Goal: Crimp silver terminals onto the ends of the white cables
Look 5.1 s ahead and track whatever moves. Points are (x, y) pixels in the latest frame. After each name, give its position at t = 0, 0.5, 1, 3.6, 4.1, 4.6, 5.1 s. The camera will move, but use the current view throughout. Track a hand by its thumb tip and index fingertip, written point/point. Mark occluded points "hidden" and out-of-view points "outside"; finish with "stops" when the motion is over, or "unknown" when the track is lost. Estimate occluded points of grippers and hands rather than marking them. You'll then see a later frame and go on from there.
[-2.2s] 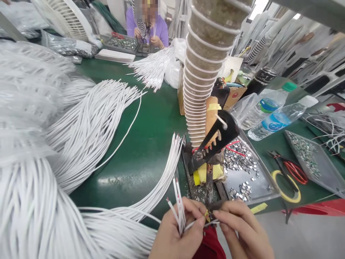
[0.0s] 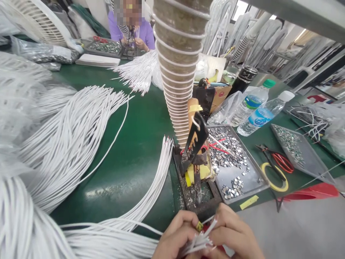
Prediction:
bunch of white cables: (198, 242) (187, 230) (178, 220) (202, 245) (186, 231) (173, 219) (174, 219)
small silver terminal: hidden (218, 172) (208, 214) hidden hidden hidden hidden
small silver terminal: hidden hidden hidden hidden (219, 172) (209, 220) (205, 218)
right hand: (204, 249)/(203, 246) (220, 170)/(217, 171) (213, 213)/(211, 217) (211, 246)/(205, 243) (220, 169)/(220, 174) (214, 216)/(211, 223) (213, 219)/(208, 221)

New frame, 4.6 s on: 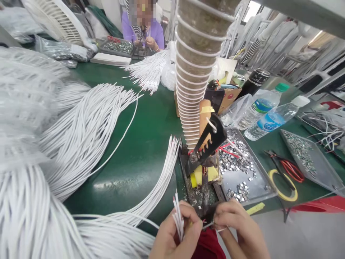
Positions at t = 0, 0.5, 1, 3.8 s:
bunch of white cables: (178, 218) (179, 218) (177, 209) hidden
small silver terminal: (213, 222) (209, 220) (210, 211) hidden
left hand: (199, 221)/(197, 233) (204, 221)/(200, 231) (201, 212)/(195, 220) unknown
right hand: (219, 218)/(217, 225) (218, 222)/(213, 223) (217, 218)/(213, 222) (224, 211)/(221, 217)

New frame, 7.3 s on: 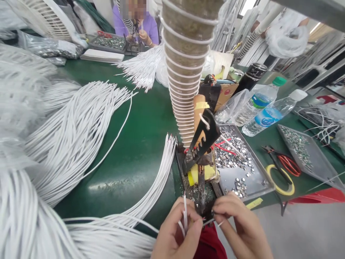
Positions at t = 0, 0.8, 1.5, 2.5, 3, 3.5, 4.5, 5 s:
bunch of white cables: (185, 218) (179, 214) (179, 219) (209, 240) hidden hidden (178, 218) (177, 223)
small silver terminal: hidden hidden hidden hidden hidden (230, 188) (210, 211) (206, 213)
left hand: (201, 217)/(199, 230) (199, 210)/(195, 220) (203, 221)/(196, 227) (215, 236)/(221, 249) unknown
right hand: (219, 211)/(217, 215) (217, 217)/(213, 222) (215, 222)/(214, 230) (218, 237)/(213, 237) (225, 168)/(221, 166) (232, 191)/(231, 194) (217, 216)/(214, 221) (213, 214)/(209, 219)

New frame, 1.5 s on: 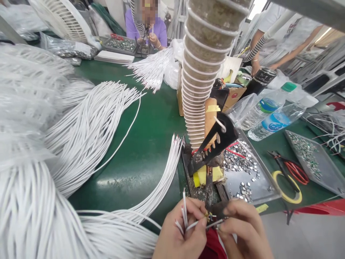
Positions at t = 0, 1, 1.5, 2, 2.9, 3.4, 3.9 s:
bunch of white cables: (185, 218) (214, 241) hidden hidden (184, 217) (183, 221) (200, 240)
small silver terminal: hidden hidden hidden (235, 190) (215, 212) (211, 214) hidden
left hand: (208, 221)/(202, 227) (219, 237)/(225, 251) unknown
right hand: (221, 224)/(220, 231) (224, 238)/(219, 238) (230, 170)/(225, 169) (237, 193)/(236, 197) (222, 218)/(219, 223) (218, 215)/(214, 220) (215, 239)/(211, 233)

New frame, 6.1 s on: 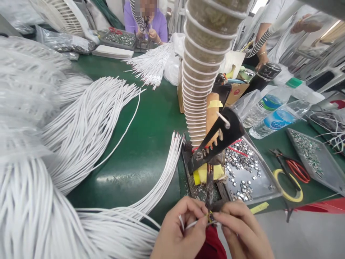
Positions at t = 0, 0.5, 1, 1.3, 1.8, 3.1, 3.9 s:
bunch of white cables: (184, 224) (182, 219) (184, 225) (183, 218) (189, 229) (193, 230) (190, 224)
small silver terminal: (212, 215) (212, 211) (214, 217) (213, 211) (219, 220) hidden hidden
small silver terminal: hidden hidden hidden hidden hidden (233, 178) (214, 216)
left hand: (209, 214)/(202, 227) (205, 207)/(199, 218) (204, 214)/(200, 226) (206, 208)/(200, 219) (214, 220)/(205, 230) (204, 221)/(210, 222) (213, 218)/(202, 227)
right hand: (223, 221)/(215, 219) (219, 216)/(216, 221) (224, 218)/(222, 230) (219, 216)/(216, 221) (230, 224)/(233, 229) (234, 177)/(234, 180) (226, 217)/(220, 220)

